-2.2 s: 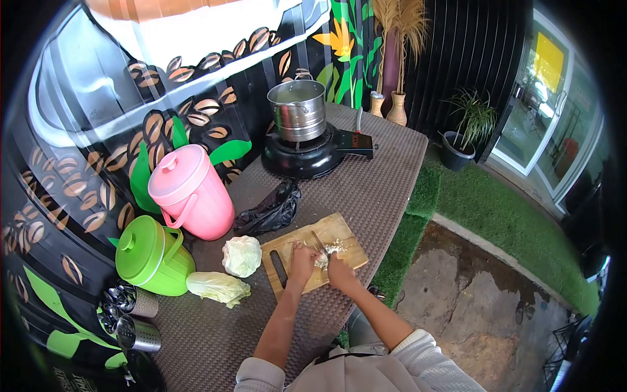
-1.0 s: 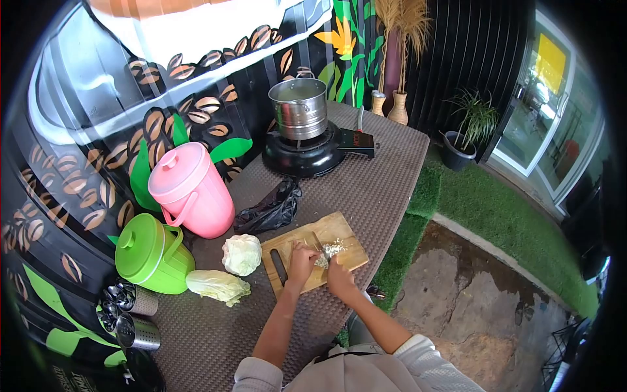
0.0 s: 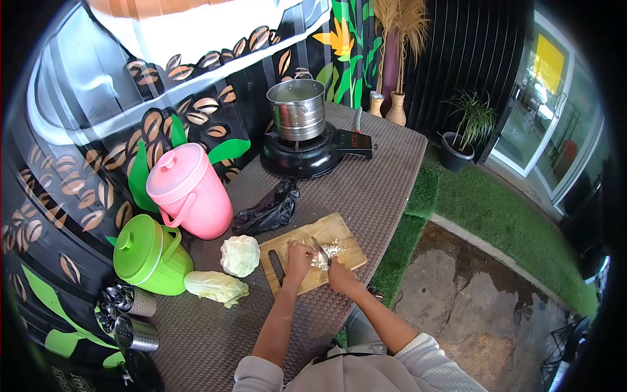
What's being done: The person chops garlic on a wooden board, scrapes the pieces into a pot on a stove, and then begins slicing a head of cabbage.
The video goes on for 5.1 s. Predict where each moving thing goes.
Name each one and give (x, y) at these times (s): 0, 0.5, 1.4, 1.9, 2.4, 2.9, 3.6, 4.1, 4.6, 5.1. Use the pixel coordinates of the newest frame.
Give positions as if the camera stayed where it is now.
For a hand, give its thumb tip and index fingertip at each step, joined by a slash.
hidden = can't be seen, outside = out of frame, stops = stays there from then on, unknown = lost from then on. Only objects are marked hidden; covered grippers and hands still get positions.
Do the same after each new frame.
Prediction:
kitchen knife: (324, 253) (322, 255) (329, 250) (340, 253) (337, 254) (327, 256) stops
left hand: (315, 256)/(317, 253) (314, 256)/(317, 255) (323, 262)/(317, 258) (333, 264)/(326, 261) (319, 259)/(317, 257) (325, 270)/(319, 258) (323, 260)/(311, 249) (307, 249)/(311, 243) (321, 262)/(317, 254) (320, 262)/(319, 254)
right hand: (333, 274)/(336, 262) (331, 280)/(336, 267) (336, 261)/(339, 261) (347, 267)/(348, 267) (344, 269)/(346, 269) (335, 275)/(340, 271) (333, 274)/(340, 271) (337, 272)/(343, 270) (337, 274)/(342, 270) (336, 277)/(339, 271)

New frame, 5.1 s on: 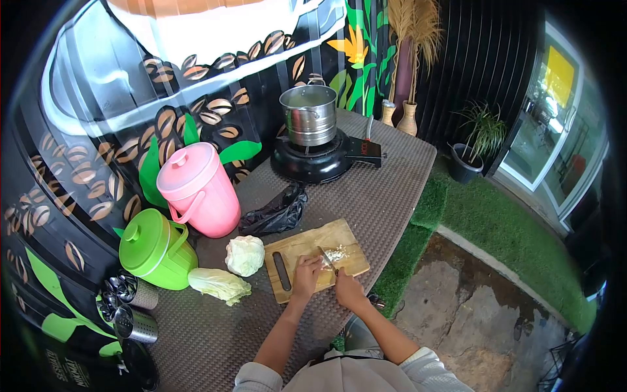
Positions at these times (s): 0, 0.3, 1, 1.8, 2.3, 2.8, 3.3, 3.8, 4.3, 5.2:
left hand: (323, 267)/(322, 259) (323, 266)/(322, 259) (321, 263)/(320, 258) (317, 263)/(318, 260) (317, 263)/(318, 262) (316, 264)/(317, 261) (314, 264)/(316, 260) (314, 265)/(316, 261) (310, 261)/(313, 256) (316, 266)/(316, 264)

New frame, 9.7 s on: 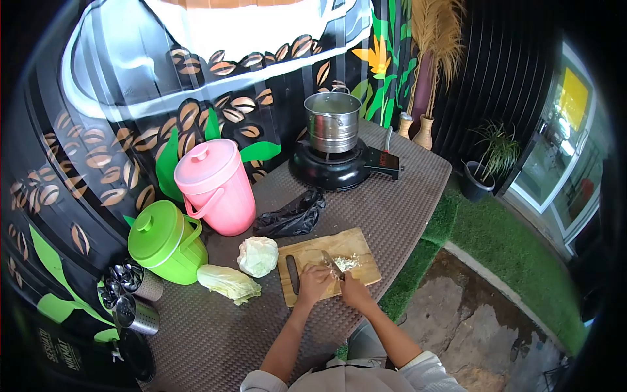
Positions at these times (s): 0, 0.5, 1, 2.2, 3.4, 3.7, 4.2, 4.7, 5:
left hand: (331, 273)/(331, 270) (329, 273)/(327, 270) (329, 272)/(326, 269) (329, 274)/(327, 271) (331, 265)/(332, 260) (334, 268)/(333, 261) (334, 269)/(333, 263) (334, 266)/(333, 254) (332, 267)/(333, 262)
right hand: (340, 281)/(347, 278) (342, 285)/(346, 279) (341, 284)/(346, 275) (336, 289)/(343, 277) (345, 282)/(352, 280) (348, 291)/(352, 286) (345, 283)/(351, 279) (348, 274)/(352, 269) (341, 288)/(346, 283)

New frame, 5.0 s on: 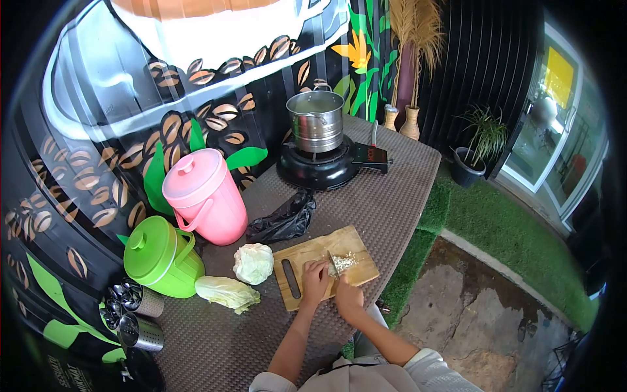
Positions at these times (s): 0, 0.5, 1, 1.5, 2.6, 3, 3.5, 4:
left hand: (328, 267)/(329, 263) (328, 269)/(327, 265) (323, 270)/(323, 264) (325, 269)/(324, 268) (325, 267)/(324, 264) (322, 269)/(323, 266) (312, 269)/(313, 261) (314, 269)/(314, 262)

